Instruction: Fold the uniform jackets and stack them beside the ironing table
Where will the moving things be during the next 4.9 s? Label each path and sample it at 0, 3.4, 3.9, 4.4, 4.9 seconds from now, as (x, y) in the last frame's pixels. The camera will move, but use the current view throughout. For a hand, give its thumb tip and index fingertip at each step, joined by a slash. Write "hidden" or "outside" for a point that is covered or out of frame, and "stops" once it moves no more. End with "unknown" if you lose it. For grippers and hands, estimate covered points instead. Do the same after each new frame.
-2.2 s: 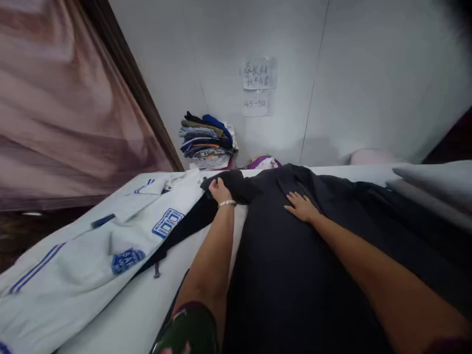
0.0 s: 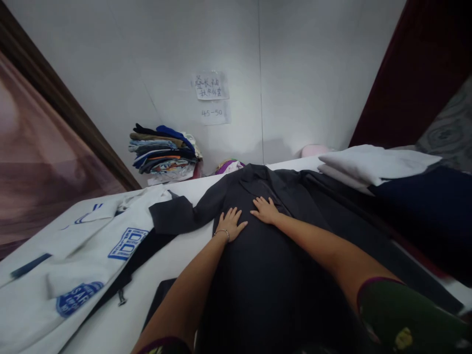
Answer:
dark gray uniform blazer: (269, 241) (303, 246) (285, 233) (284, 228) (283, 225)
right hand: (251, 209)/(253, 199) (361, 317)/(350, 318) (299, 351)/(284, 335) (312, 286)/(297, 259) unknown

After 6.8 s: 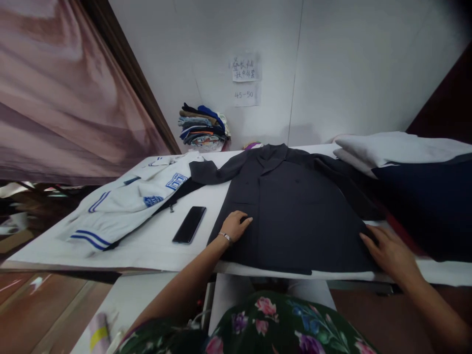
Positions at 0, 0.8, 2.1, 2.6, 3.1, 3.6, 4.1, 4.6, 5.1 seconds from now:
left hand: (251, 219)/(249, 216) (262, 237)/(262, 231) (277, 251)/(277, 252) (277, 254)/(274, 255) (272, 257)/(272, 255) (261, 256)/(263, 258) (265, 249)/(266, 252) (269, 245)/(268, 246) (267, 240)/(274, 239)

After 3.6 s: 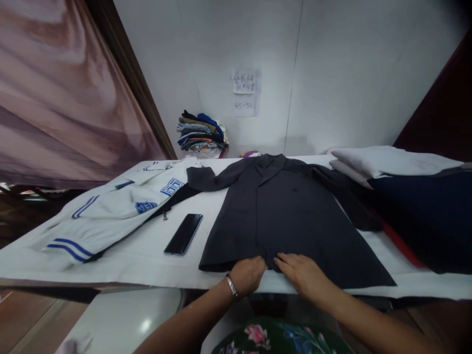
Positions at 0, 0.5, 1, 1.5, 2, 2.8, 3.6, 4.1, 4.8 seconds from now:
dark gray uniform blazer: (279, 206) (278, 206) (277, 207) (277, 207) (280, 191) (278, 210) stops
left hand: (261, 268)/(263, 270) (265, 260)/(266, 263) (270, 256)/(269, 257) (268, 250)/(275, 249) (268, 206)/(270, 204) (271, 268)/(266, 269) (221, 224)/(218, 214) (248, 216)/(247, 205) (271, 212)/(266, 201)
right hand: (291, 269)/(273, 260) (295, 250)/(275, 237) (299, 261)/(275, 247) (300, 265)/(275, 248) (364, 233)/(340, 219) (314, 256)/(294, 242) (270, 271)/(262, 247) (268, 226)/(263, 215) (299, 182)/(301, 176)

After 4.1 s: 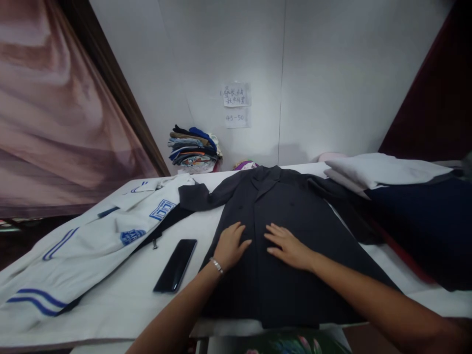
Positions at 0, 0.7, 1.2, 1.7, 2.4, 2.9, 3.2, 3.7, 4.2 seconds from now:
left hand: (247, 240)/(245, 227) (271, 232)/(265, 218) (257, 213)/(255, 207) (225, 183)/(221, 182) (243, 187)/(240, 181) (257, 191)/(254, 186) (276, 206)/(270, 198) (276, 206)/(272, 198) (313, 209)/(322, 217)
right hand: (269, 252)/(263, 237) (297, 196)/(298, 189) (292, 191)/(296, 187) (292, 192)/(296, 187) (292, 191)/(296, 187) (291, 190)/(295, 185) (294, 198)/(293, 191) (350, 227)/(351, 210) (333, 222)/(325, 214)

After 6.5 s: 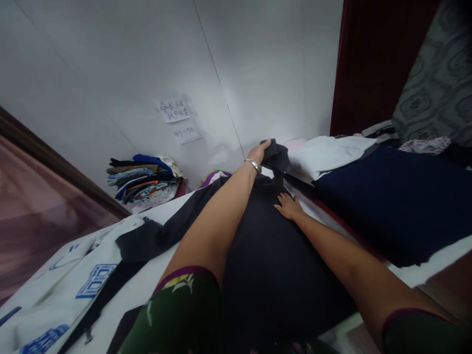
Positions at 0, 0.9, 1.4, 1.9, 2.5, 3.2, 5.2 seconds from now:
dark gray uniform blazer: (262, 241) (255, 242) (253, 247) (248, 252) (227, 255) (218, 259) hidden
left hand: (273, 138)/(273, 145) (262, 153)/(263, 158) (239, 153)/(242, 156) unknown
right hand: (275, 204)/(277, 196) (269, 205)/(266, 201) (306, 224)/(308, 209) (285, 257)/(275, 230) (252, 289)/(239, 268) (250, 251)/(246, 242) unknown

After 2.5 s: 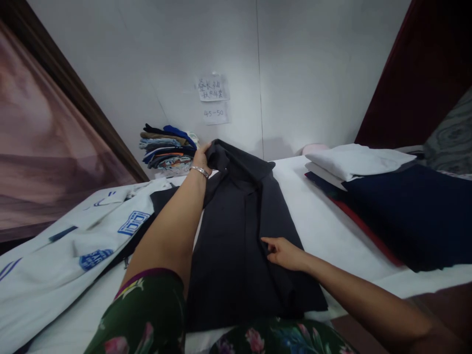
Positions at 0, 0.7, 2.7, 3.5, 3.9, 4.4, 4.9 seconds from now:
left hand: (212, 142)/(214, 144) (207, 159)/(211, 160) (266, 239)/(257, 225) (268, 245)/(259, 227) (267, 244)/(258, 227) (268, 236)/(264, 225) (275, 246)/(266, 229)
right hand: (271, 259)/(258, 241) (273, 228)/(268, 221) unknown

